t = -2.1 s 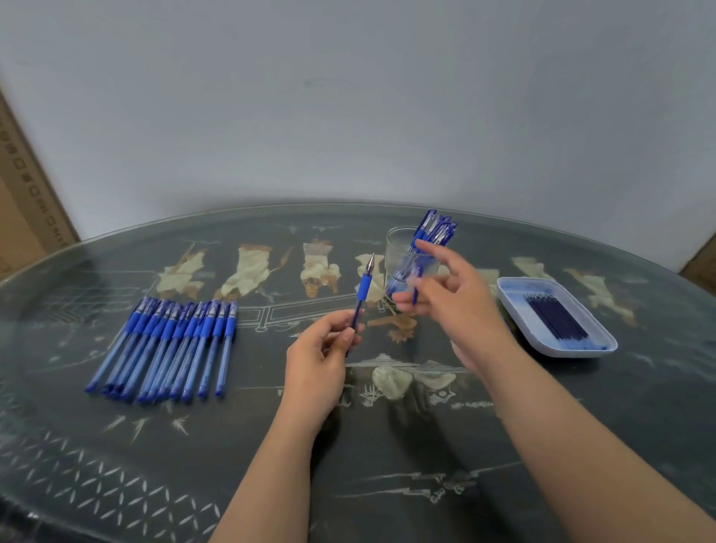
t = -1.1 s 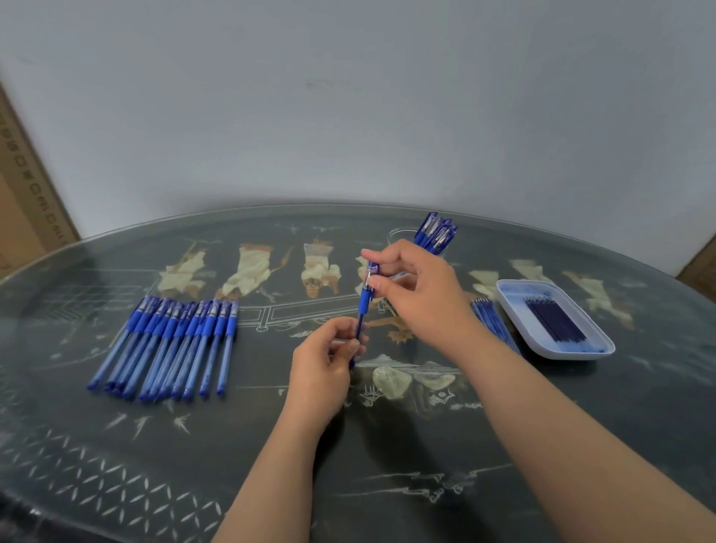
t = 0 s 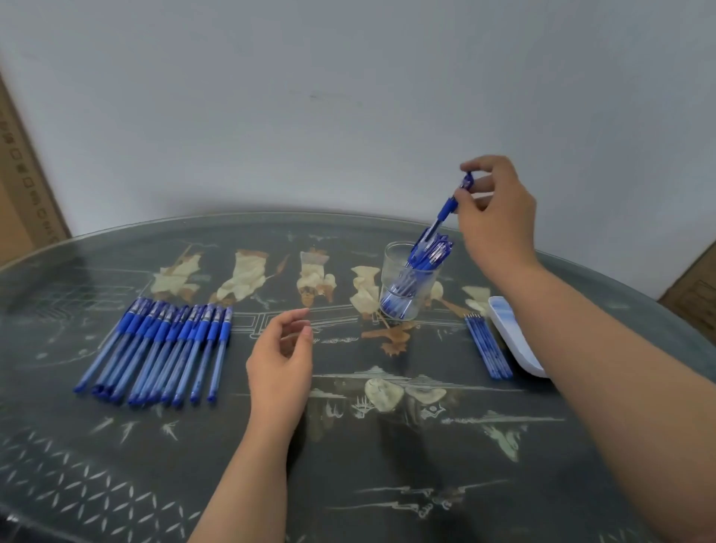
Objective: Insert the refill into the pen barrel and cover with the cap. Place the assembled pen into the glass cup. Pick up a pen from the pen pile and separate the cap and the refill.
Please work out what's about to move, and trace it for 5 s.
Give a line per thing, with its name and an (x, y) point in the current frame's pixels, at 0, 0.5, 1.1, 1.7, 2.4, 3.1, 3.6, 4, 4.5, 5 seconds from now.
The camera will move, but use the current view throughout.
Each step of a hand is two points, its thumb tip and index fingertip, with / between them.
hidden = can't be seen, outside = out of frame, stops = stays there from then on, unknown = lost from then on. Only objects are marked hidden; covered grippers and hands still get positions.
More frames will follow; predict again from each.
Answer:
blue pen with clear barrel: (439, 221) (402, 277) hidden hidden hidden hidden hidden hidden hidden hidden
blue pen cap: (463, 187) (415, 246) hidden hidden hidden hidden hidden hidden hidden hidden
blue pen with clear barrel: (219, 355) (219, 355) (219, 355) (215, 352) (306, 342) (429, 378) (422, 378) (424, 381) (445, 374) (435, 376)
blue pen cap: (227, 316) (227, 316) (227, 316) (225, 316) (279, 311) (377, 362) (373, 370) (375, 372) (357, 358) (364, 373)
left hand: (305, 329)/(311, 314) (305, 331)/(313, 317) (202, 324)/(209, 311) (126, 334)/(140, 323) (141, 338)/(148, 326) (374, 376)/(381, 362) (383, 380)/(393, 368) (381, 375)/(395, 373) (364, 361)/(370, 352) (371, 383)/(375, 362)
right hand: (463, 190)/(463, 169) (408, 260)/(407, 243) (369, 356)/(364, 342) (213, 352)/(224, 339) (322, 355)/(319, 326) (416, 378)/(406, 359) (417, 377)/(397, 360) (420, 380)/(398, 362) (434, 371)/(412, 353) (423, 374)/(405, 359)

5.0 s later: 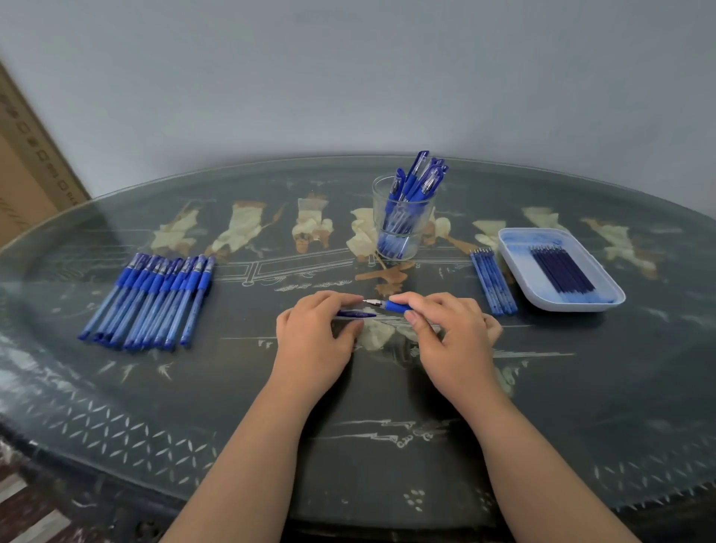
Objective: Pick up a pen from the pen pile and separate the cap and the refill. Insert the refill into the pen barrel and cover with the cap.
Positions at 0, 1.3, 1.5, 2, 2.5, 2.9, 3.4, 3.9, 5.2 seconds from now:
blue pen with clear barrel: (416, 312) (415, 316) (413, 312) (413, 315) (415, 315) (414, 314) (420, 311) (428, 306) (387, 308)
small metal pen tip: (371, 301) (366, 305) (365, 302) (367, 304) (362, 304) (359, 303) (333, 317) hidden hidden
left hand: (359, 323)/(363, 303) (362, 303)/(366, 311) (377, 317)/(369, 290) (366, 307)/(366, 310) (375, 315)/(369, 295) (358, 308)/(359, 299) (340, 333)/(350, 317) (340, 322)/(337, 300) (353, 338)/(375, 318)
right hand: (411, 312)/(389, 297) (405, 310)/(383, 295) (407, 308)/(385, 293) (404, 308)/(384, 295) (404, 309)/(384, 292) (406, 309)/(384, 293) (411, 307)/(390, 291) (415, 301)/(400, 283) (570, 219)/(561, 214)

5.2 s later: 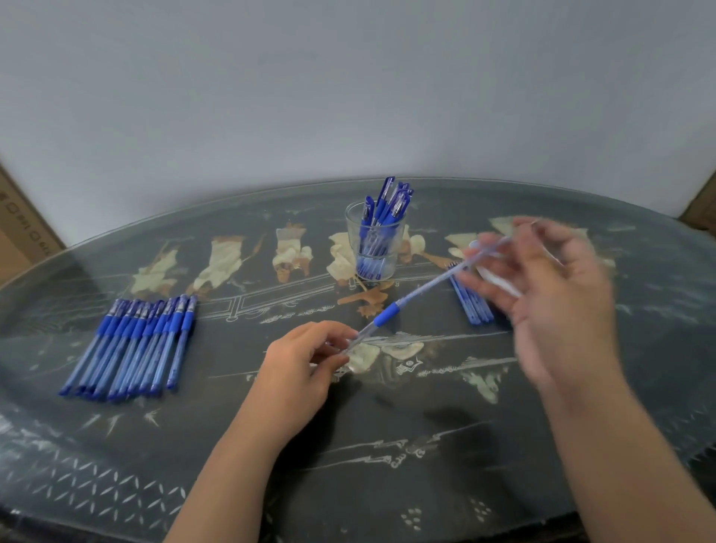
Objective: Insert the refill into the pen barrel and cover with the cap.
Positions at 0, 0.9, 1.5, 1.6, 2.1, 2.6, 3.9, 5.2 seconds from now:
blue pen with clear barrel: (367, 331) (290, 292) (296, 279) (297, 281) (299, 285) (301, 283) (314, 307) (320, 326)
pale blue pen refill: (445, 275) (463, 292) (464, 297) (465, 297) (464, 299) (460, 297) hidden hidden
dark blue ink refill: hidden hidden hidden hidden hidden (520, 277) (429, 242) (392, 244)
left hand: (339, 363)/(358, 341) (307, 328)/(292, 288) (309, 309)/(297, 271) (310, 312)/(299, 273) (313, 316)/(300, 276) (315, 315)/(303, 275) (320, 333)/(316, 301) (314, 348)/(322, 319)
right hand: (522, 233)/(513, 230) (443, 265)/(445, 266) (435, 271)/(442, 272) (436, 273)/(443, 272) (443, 274)/(439, 270) (526, 269)/(518, 276) (423, 250)/(422, 238) (382, 255)/(386, 241)

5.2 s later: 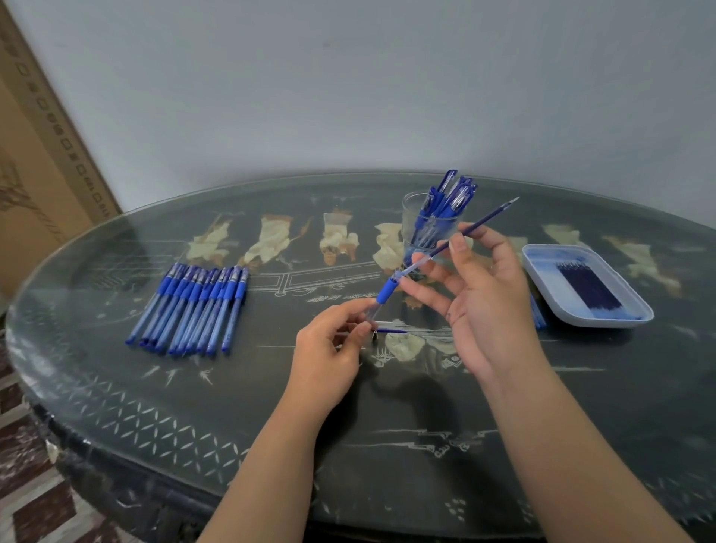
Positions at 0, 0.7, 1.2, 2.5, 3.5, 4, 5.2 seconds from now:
blue pen with clear barrel: (373, 310) (378, 311) (361, 301) (379, 312) (379, 312) (379, 312) (384, 306)
blue pen cap: (386, 330) (386, 330) (386, 330) (386, 330) (386, 330) (386, 330) (440, 252)
small metal pen tip: (375, 339) (375, 339) (375, 339) (415, 283) (414, 281) (415, 279) (398, 262)
dark blue ink refill: (461, 235) (465, 230) (374, 264) hidden hidden hidden hidden
left hand: (363, 330)/(377, 302) (365, 332)/(379, 307) (354, 321)/(365, 294) (360, 327)/(385, 301) stops
right hand: (449, 246)/(454, 232) (450, 241)/(458, 227) (390, 275)/(388, 265) (408, 285)/(414, 285) (402, 276)/(418, 279) (403, 281)/(404, 279) (436, 258)/(442, 228)

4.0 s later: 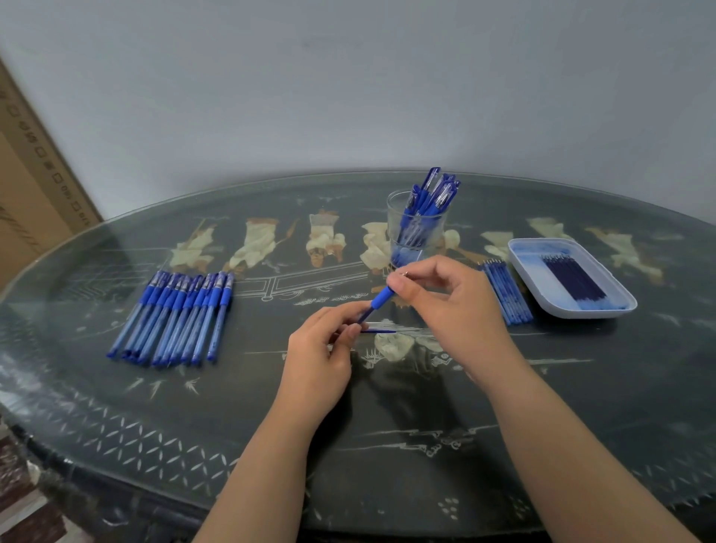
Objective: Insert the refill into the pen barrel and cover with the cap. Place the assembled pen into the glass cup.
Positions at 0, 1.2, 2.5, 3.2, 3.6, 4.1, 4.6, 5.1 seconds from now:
blue pen with clear barrel: (367, 313) (371, 307) (377, 309) (443, 140) (396, 207) (406, 223) stops
blue pen cap: (375, 330) (424, 250) (391, 265) (464, 80) (393, 164) (391, 190) stops
small metal pen tip: (401, 279) (384, 262) hidden hidden hidden hidden hidden hidden
left hand: (349, 330)/(372, 305) (357, 335)/(371, 302) (363, 338)/(381, 304) (309, 298)/(311, 282) (309, 299)/(313, 283) (310, 299)/(316, 283) (253, 283)/(257, 264) (105, 321)/(106, 306)
right hand: (388, 281)/(390, 279) (421, 257)/(425, 226) (391, 274)/(389, 253) (463, 93)/(460, 63) (399, 170)/(385, 159) (394, 186)/(385, 186) (386, 197)/(376, 175) (312, 265)/(288, 241)

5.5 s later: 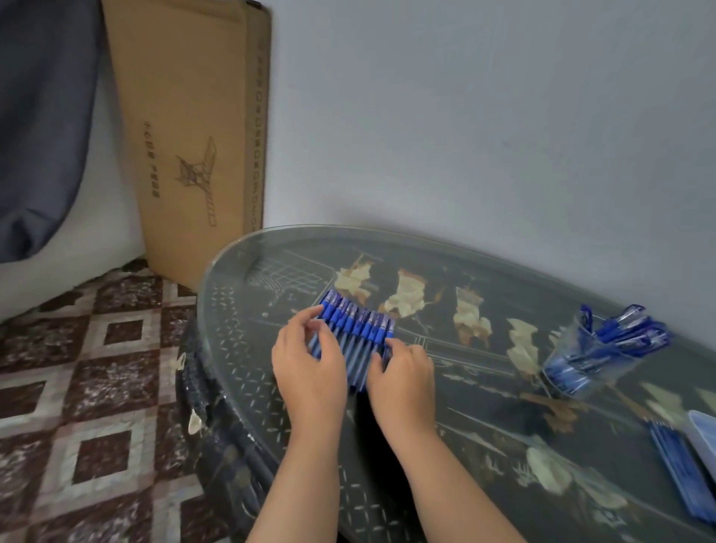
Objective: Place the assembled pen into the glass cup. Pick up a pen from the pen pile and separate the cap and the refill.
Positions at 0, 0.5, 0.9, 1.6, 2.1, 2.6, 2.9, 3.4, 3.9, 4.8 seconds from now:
blue pen with clear barrel: (385, 350) (388, 355) (470, 390) (596, 469) (612, 484) (610, 484) (649, 492) (646, 489) (623, 486) (623, 482)
blue pen cap: (392, 325) (394, 327) (448, 344) (540, 428) (553, 449) (549, 447) (525, 416) (535, 440) (542, 443) (554, 450)
left hand: (320, 325)/(326, 311) (323, 330)/(327, 312) (328, 331)/(332, 313) (547, 444)/(563, 440) (575, 465)/(584, 460) (558, 449)/(569, 458) (530, 413)/(543, 424) (538, 451)/(547, 450) (579, 453)/(566, 469) (580, 465)/(574, 444)
right hand: (379, 351)/(383, 344) (388, 353)/(396, 358) (470, 401)/(463, 369) (602, 493)/(589, 459) (596, 479)/(580, 457) (613, 481)/(583, 461) (625, 481)/(613, 472) (621, 483)/(607, 460) (590, 479)/(586, 460) (594, 478)/(589, 456)

